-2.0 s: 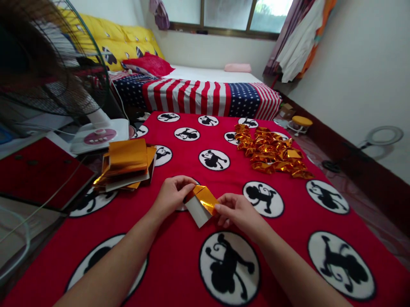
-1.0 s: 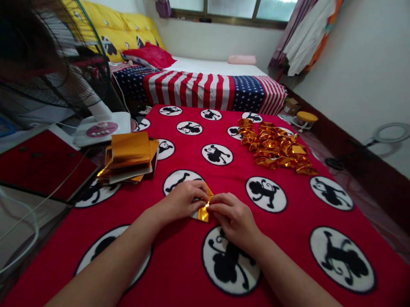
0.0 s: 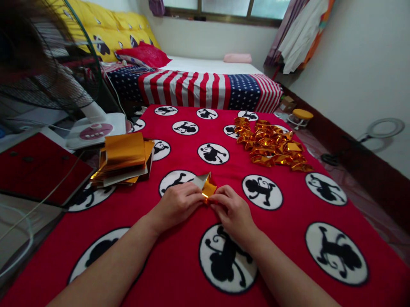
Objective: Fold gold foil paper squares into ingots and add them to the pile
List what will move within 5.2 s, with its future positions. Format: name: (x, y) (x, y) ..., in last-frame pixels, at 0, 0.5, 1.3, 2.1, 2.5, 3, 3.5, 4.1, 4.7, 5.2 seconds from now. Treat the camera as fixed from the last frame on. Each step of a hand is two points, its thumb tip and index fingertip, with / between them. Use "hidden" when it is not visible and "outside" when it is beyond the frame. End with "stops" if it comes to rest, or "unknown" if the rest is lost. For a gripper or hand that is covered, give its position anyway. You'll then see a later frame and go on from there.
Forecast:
left hand: (203, 202)/(206, 201) (200, 198)/(202, 200) (197, 198)/(197, 203) (196, 197)/(198, 202) (196, 193)/(197, 199) (197, 198)/(198, 198) (198, 196)/(202, 198) (201, 196)/(201, 199) (201, 197)/(206, 195) (201, 198)/(205, 194)
right hand: (214, 203)/(207, 200) (211, 198)/(209, 200) (208, 193)/(211, 197) (207, 192)/(210, 196) (206, 192)/(210, 196) (207, 192)/(210, 195) (206, 191)/(210, 195) (206, 191)/(210, 194) (208, 191)/(212, 191) (213, 194)/(213, 191)

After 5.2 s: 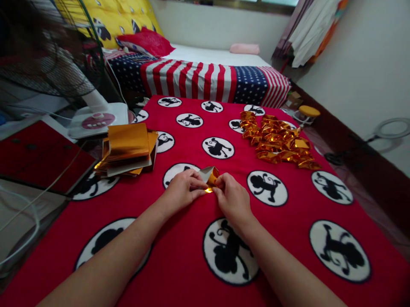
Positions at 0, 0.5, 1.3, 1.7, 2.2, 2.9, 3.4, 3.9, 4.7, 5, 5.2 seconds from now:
left hand: (205, 192)/(209, 188) (204, 193)/(209, 190) (192, 182)/(204, 184) (193, 186)/(203, 188) (188, 188)/(203, 191) (192, 185)/(204, 189) (190, 186)/(204, 187) (190, 184)/(203, 186) (194, 189)/(207, 183) (198, 188)/(206, 187) (200, 190)/(206, 190)
right hand: (217, 189)/(217, 185) (218, 187)/(221, 181) (216, 185)/(212, 181) (217, 179)/(211, 179) (220, 190)/(211, 182) (212, 184)/(211, 183) (209, 193)/(206, 191) (209, 190)/(204, 190) (213, 193)/(203, 185) stops

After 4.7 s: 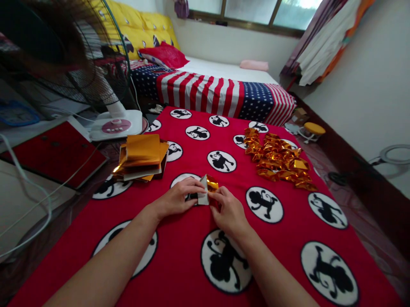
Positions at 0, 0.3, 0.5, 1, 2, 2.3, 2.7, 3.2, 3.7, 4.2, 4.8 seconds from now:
left hand: (197, 199)/(209, 195) (200, 198)/(208, 198) (202, 200)/(208, 201) (204, 199)/(208, 200) (207, 196)/(207, 199) stops

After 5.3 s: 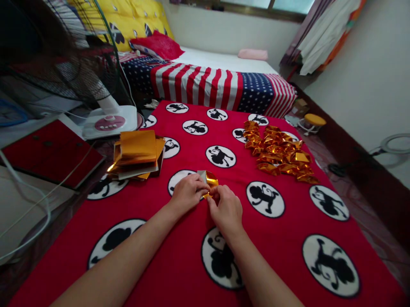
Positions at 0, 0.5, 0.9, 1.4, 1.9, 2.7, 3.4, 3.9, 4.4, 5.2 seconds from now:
gold foil paper piece: (208, 182) (207, 183) (208, 183) (208, 183) (208, 184) (207, 185) (214, 187) (216, 187) (216, 187) (217, 183)
left hand: (206, 190)/(210, 191) (203, 189)/(211, 194) (205, 189)/(210, 192) (200, 185)/(203, 177) (194, 184)/(205, 185) (203, 175)/(210, 178) (205, 188)/(208, 187) (208, 192)/(211, 191) (207, 189)/(212, 190) (210, 181)/(211, 184)
right hand: (211, 197)/(211, 195) (212, 198)/(210, 194) (211, 198)/(210, 195) (211, 199)/(210, 194) (207, 200)/(208, 196) (210, 199)/(209, 200) (225, 193)/(224, 196) (225, 195)/(222, 195) (224, 194)/(221, 192) (226, 187)/(223, 189)

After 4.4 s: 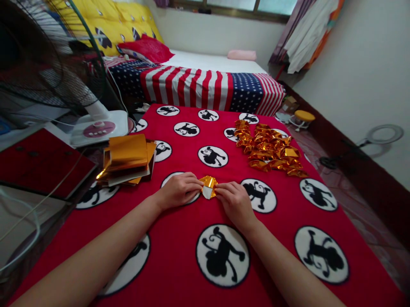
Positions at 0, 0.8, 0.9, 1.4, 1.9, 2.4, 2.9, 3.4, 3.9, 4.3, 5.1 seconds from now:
left hand: (199, 190)/(205, 190) (203, 182)/(203, 184) (203, 181)/(203, 183) (203, 178)/(201, 180) (204, 178)/(201, 180) (205, 179)/(200, 179) (205, 181)/(204, 174) (204, 177)/(204, 178) (205, 178)/(205, 179) (205, 177)/(205, 182) (202, 175)/(205, 167)
right hand: (217, 193)/(213, 191) (219, 186)/(216, 189) (219, 186)/(217, 187) (220, 183)/(218, 187) (220, 183)/(219, 186) (220, 184)/(219, 185) (221, 185)/(219, 186) (215, 178)/(213, 179) (216, 179)/(214, 183) (215, 180)/(214, 184) (220, 180)/(217, 183)

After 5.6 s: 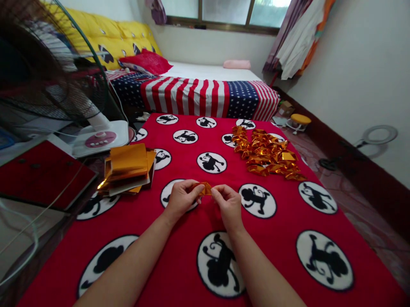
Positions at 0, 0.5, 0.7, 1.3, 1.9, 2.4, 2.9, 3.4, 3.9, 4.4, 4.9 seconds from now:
left hand: (205, 186)/(204, 190) (205, 187)/(204, 188) (206, 187)/(204, 190) (205, 186)/(203, 190) (205, 189)/(206, 186) (203, 185)/(203, 185) (203, 187)/(203, 181) (197, 189)/(203, 183) (202, 192)/(207, 186) (204, 190)/(203, 185) (200, 190)/(203, 187)
right hand: (213, 189)/(212, 193) (209, 191)/(209, 197) (210, 192)/(209, 200) (213, 189)/(212, 196) (218, 185)/(217, 182) (215, 187)/(213, 188) (214, 189)/(212, 184) (212, 191)/(211, 185) (214, 192)/(213, 187) stops

